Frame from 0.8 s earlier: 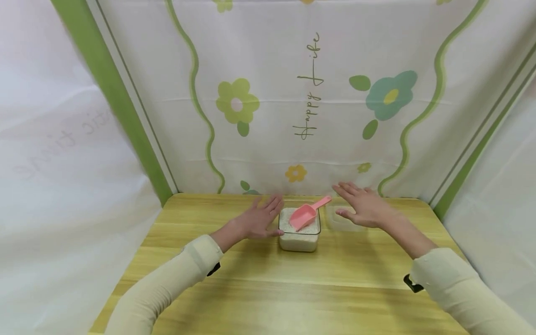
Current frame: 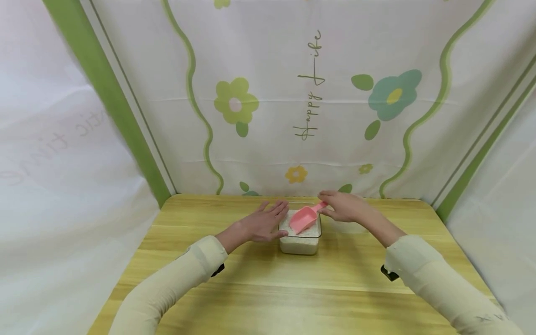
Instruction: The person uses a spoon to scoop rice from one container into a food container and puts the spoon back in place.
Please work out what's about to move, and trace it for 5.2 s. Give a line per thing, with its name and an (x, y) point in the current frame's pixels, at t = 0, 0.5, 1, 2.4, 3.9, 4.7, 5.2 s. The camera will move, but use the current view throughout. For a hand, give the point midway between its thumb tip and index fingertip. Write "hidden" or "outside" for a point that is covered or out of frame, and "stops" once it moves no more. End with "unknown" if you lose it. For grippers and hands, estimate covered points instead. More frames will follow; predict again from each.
right hand: (320, 206) (322, 215) (329, 211) (313, 201) (321, 228) (324, 229) (330, 227)

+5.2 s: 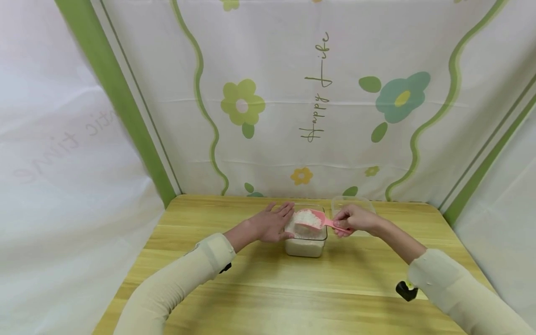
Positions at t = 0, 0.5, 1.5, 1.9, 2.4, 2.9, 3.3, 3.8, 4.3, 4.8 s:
pink plastic scoop: (318, 220) (322, 218) (339, 215) (352, 212) (365, 211) (371, 213) stops
right hand: (336, 230) (338, 227) (358, 227) (370, 224) (381, 224) (387, 224) stops

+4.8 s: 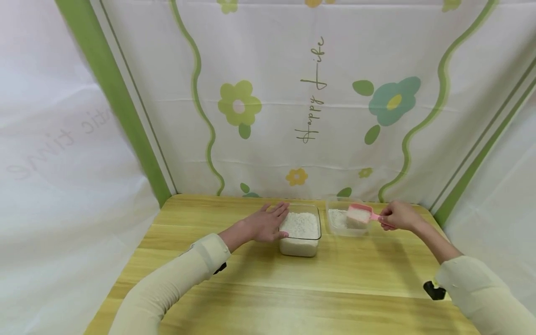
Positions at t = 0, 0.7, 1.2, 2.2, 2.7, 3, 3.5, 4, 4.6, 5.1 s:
pink plastic scoop: (366, 213) (367, 211) (366, 210) (349, 201) (318, 210) (309, 208) (302, 215) (306, 218) (307, 223) (306, 225)
right hand: (382, 224) (384, 221) (382, 219) (368, 210) (339, 213) (326, 210) (313, 214) (315, 215) (320, 225) (321, 228)

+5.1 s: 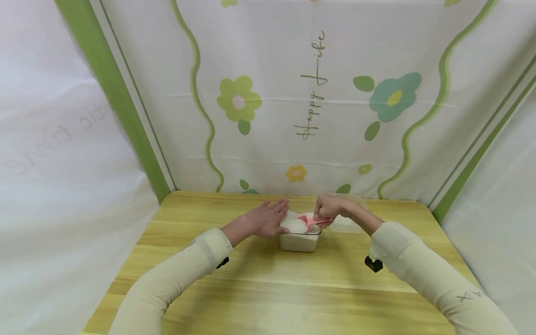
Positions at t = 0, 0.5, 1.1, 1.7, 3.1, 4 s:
pink plastic scoop: (306, 221) (307, 222) (307, 222) (312, 221) (314, 222) (322, 210)
right hand: (321, 224) (320, 224) (321, 225) (328, 228) (331, 231) (339, 219)

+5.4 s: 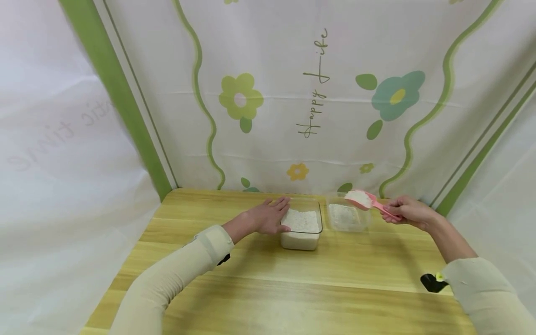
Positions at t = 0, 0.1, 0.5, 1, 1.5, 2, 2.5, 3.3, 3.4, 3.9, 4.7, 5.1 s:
pink plastic scoop: (368, 201) (370, 201) (373, 204) (369, 206) (371, 207) (371, 208) (371, 206) (370, 204) (371, 204) (371, 203) (355, 196) (324, 207)
right hand: (385, 213) (386, 214) (388, 215) (384, 215) (386, 216) (386, 217) (386, 215) (386, 214) (386, 213) (387, 211) (373, 206) (341, 214)

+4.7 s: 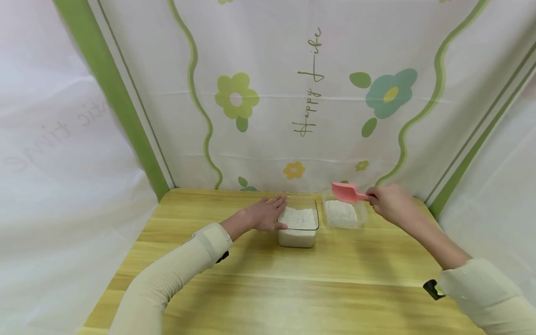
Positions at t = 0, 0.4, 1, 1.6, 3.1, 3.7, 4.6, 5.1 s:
pink plastic scoop: (350, 194) (320, 205) (304, 203) (295, 207) (302, 211) (305, 216) (307, 217) (310, 217)
right hand: (368, 203) (336, 211) (319, 205) (301, 205) (314, 203) (318, 215) (323, 219) (326, 221)

